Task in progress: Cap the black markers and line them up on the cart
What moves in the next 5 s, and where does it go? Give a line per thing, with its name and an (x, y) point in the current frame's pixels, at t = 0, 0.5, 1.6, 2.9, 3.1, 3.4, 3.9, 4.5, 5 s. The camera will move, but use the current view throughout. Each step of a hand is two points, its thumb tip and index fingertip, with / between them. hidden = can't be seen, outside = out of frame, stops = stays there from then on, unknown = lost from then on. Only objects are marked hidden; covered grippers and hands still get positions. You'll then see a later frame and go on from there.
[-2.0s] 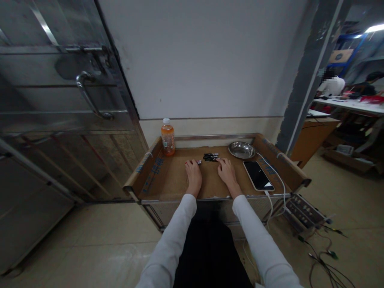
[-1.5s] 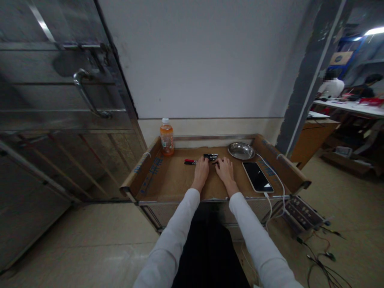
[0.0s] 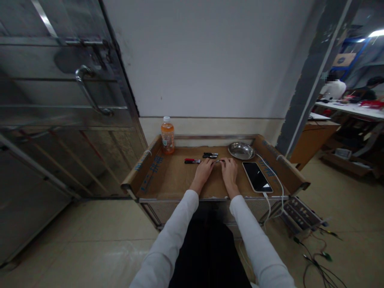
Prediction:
black marker: (216, 162) (194, 164) (190, 164) stops
black marker: (210, 156) (210, 156) (210, 156) (213, 157) (216, 164) (216, 162) (201, 162) (190, 166) (189, 166)
left hand: (213, 164)/(215, 161) (191, 166)/(192, 164) (209, 162)/(211, 162) (212, 164)/(215, 156) (214, 166)/(214, 165) (213, 165)/(213, 164) (202, 165)/(202, 164) (194, 167)/(195, 163) (206, 162)/(207, 160)
right hand: (223, 161)/(221, 161) (217, 165)/(213, 159) (217, 164)/(216, 162) (222, 162)/(220, 162) (223, 162)/(222, 162) (223, 162)/(221, 162) (216, 165)/(210, 156) (211, 161)/(207, 156) (217, 160)/(214, 156)

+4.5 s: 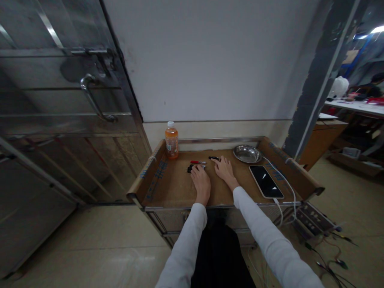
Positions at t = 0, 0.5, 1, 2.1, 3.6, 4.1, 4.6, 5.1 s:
black marker: (215, 158) (216, 158) (216, 158) (224, 165) (217, 168) (210, 165) (197, 171) (199, 174)
left hand: (200, 172)/(201, 168) (211, 166)/(213, 164) (213, 167)/(215, 166) (222, 167)/(222, 165) (216, 170)/(217, 167) (212, 167)/(213, 164) (199, 174)/(198, 171) (204, 175)/(202, 170)
right hand: (217, 165)/(212, 160) (223, 164)/(219, 159) (221, 165)/(219, 164) (230, 165)/(229, 164) (225, 169)/(220, 168) (224, 174)/(222, 160) (254, 180)/(272, 175) (254, 179)/(275, 175)

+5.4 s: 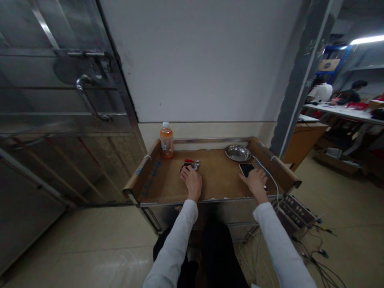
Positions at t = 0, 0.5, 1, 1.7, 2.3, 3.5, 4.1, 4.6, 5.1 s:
black marker: (190, 170) (189, 169) (189, 170) (200, 172) (209, 169) (205, 153) (212, 166) stops
left hand: (193, 172)/(191, 169) (192, 173)/(189, 170) (192, 173)/(190, 171) (199, 174)/(198, 171) (210, 170)/(209, 166) (203, 153)/(203, 149) (209, 171)/(213, 167) (207, 169)/(208, 168) unknown
right hand: (240, 173)/(253, 170) (215, 173)/(215, 168) (215, 173)/(216, 168) (216, 174)/(215, 169) (214, 173)/(212, 173) (212, 168)/(211, 169) (214, 169)/(211, 168) stops

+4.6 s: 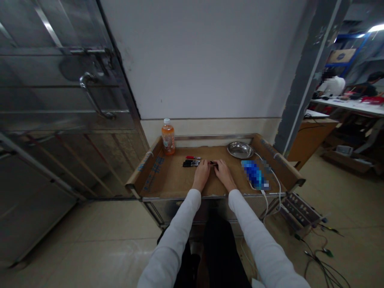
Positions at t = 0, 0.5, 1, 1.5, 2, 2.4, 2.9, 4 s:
black marker: (190, 166) (190, 166) (190, 166) (190, 166) (190, 166) (190, 166) (210, 164) (207, 161)

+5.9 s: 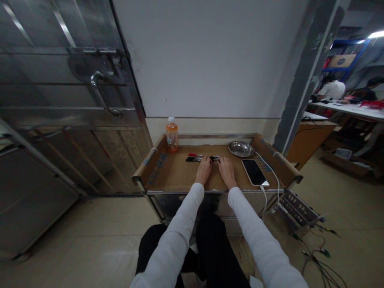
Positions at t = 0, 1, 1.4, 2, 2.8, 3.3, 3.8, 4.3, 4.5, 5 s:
black marker: (193, 160) (193, 160) (193, 160) (193, 160) (196, 160) (213, 161) (214, 159) (212, 158) (210, 157) (214, 162)
left hand: (210, 163)/(213, 163) (208, 163)/(212, 163) (210, 165)/(212, 164) (203, 162)/(204, 160) (198, 163)/(197, 160) (215, 164)/(214, 161) (216, 162)/(217, 155) (211, 158)/(209, 153) (207, 157)/(205, 153) (212, 164)/(211, 162)

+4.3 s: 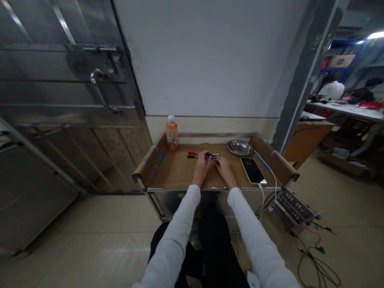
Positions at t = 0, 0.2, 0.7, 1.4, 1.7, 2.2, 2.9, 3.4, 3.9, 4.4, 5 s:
black marker: (194, 157) (194, 157) (194, 157) (194, 157) (194, 157) (195, 157) (211, 157) (210, 156) (208, 156) (213, 159) (215, 162)
left hand: (210, 157)/(208, 152) (206, 155)/(205, 151) (211, 163)/(210, 161) (211, 163)/(213, 163) (209, 162)/(210, 161) (198, 160)/(198, 155) (211, 159)/(212, 157) (209, 156)/(206, 152) (203, 154)/(202, 152) (207, 158)/(207, 157) (211, 163)/(213, 162)
right hand: (215, 163)/(214, 162) (216, 162)/(214, 162) (217, 161)/(216, 160) (216, 164)/(213, 163) (218, 162)/(215, 161) (220, 164)/(217, 163) (219, 161)/(217, 153) (215, 163)/(212, 161) (216, 162)/(213, 162) (219, 160)/(216, 161) (220, 158)/(217, 158)

